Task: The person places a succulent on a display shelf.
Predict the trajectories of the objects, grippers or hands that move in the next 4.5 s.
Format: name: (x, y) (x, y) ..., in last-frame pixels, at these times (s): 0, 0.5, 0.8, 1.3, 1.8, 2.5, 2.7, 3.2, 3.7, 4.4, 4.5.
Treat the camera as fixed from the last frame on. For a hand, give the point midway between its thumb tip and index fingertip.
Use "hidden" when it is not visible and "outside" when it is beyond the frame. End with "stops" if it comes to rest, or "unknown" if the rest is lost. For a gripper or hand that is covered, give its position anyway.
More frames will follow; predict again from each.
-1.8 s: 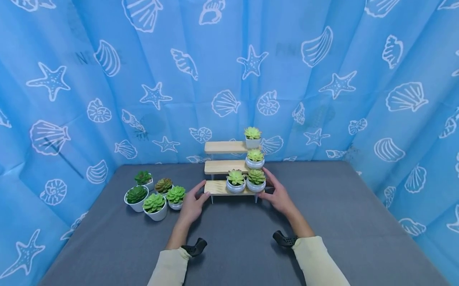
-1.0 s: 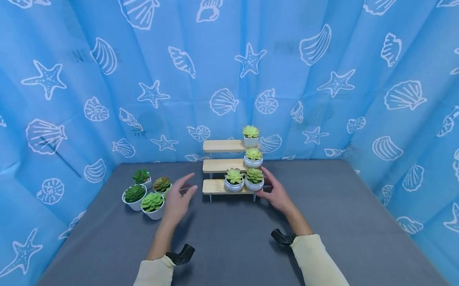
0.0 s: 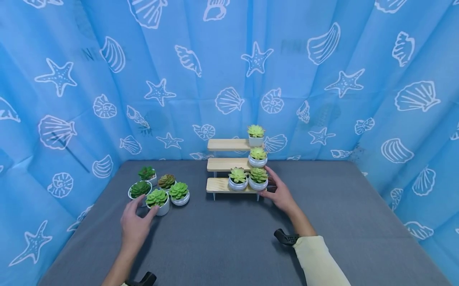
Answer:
light green succulent in tapered white pot: (158, 202) (157, 202) (157, 202) (158, 203) (156, 195) (181, 175) (189, 168) (201, 161) (208, 160) (226, 157) (228, 156)
left hand: (155, 201) (157, 202) (158, 202) (159, 201) (157, 194) (184, 174) (191, 168) (203, 159) (210, 158) (224, 157) (226, 156)

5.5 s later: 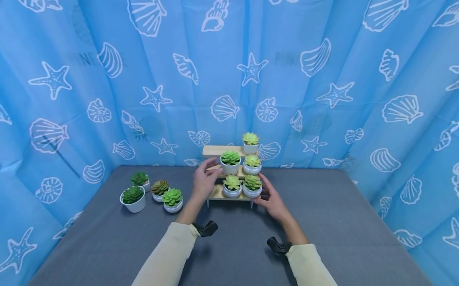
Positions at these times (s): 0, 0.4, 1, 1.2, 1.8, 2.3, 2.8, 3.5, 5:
bright green succulent in squat white pot: (172, 200) (172, 200) (172, 200) (172, 200) (172, 200) (173, 201) (176, 200) (184, 195) (193, 143)
left hand: (223, 163) (212, 168) (197, 182) (192, 187) (173, 199) (174, 202) (179, 199) (187, 195) (196, 143)

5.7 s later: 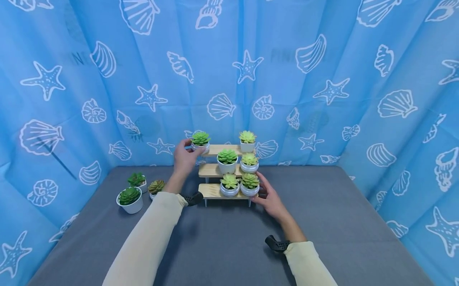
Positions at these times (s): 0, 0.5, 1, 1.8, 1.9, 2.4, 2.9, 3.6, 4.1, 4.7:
bright green succulent in squat white pot: (200, 141) (206, 142) (218, 141) (225, 140) stops
left hand: (203, 143) (205, 146) (215, 150) (217, 151) (217, 151) (218, 152) (213, 153) (185, 164) (170, 171) (167, 179)

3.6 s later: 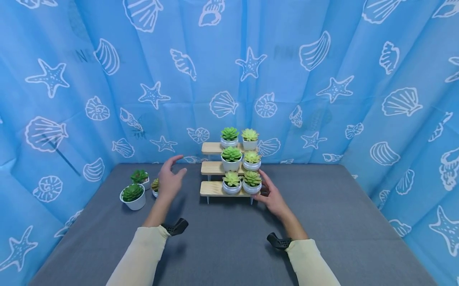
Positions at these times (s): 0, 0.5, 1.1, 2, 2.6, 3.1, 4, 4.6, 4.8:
reddish succulent in squat white pot: (156, 188) (156, 188) (156, 188) (162, 188) (165, 188) (174, 183) (189, 181) (204, 183) (207, 182)
left hand: (188, 162) (172, 169) (170, 177) (165, 185) (170, 187) (179, 183) (195, 182) (211, 182) (211, 182)

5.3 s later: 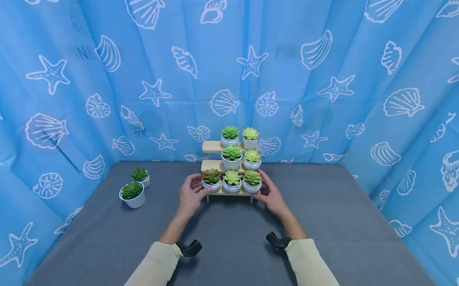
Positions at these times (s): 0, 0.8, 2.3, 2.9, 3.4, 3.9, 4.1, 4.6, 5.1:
dark green succulent in round white pot: (133, 195) (133, 195) (132, 194) (133, 195) (144, 191) (157, 182) (164, 177) (183, 163) (197, 157)
left hand: (211, 181) (183, 182) (132, 193) (134, 194) (145, 189) (159, 180) (167, 175) (186, 160) (199, 156)

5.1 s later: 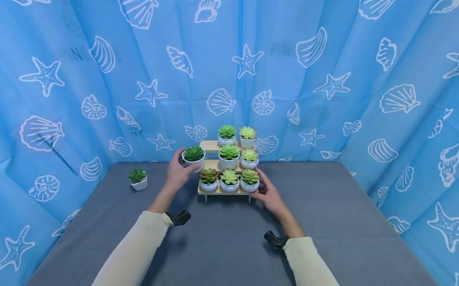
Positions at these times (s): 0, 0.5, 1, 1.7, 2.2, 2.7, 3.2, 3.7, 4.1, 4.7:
dark green succulent in round white pot: (194, 157) (198, 156) (202, 156) (205, 156) stops
left hand: (196, 156) (200, 155) (202, 156) (204, 157) (205, 158) (194, 162) (176, 171) (163, 180) (146, 186) (138, 183)

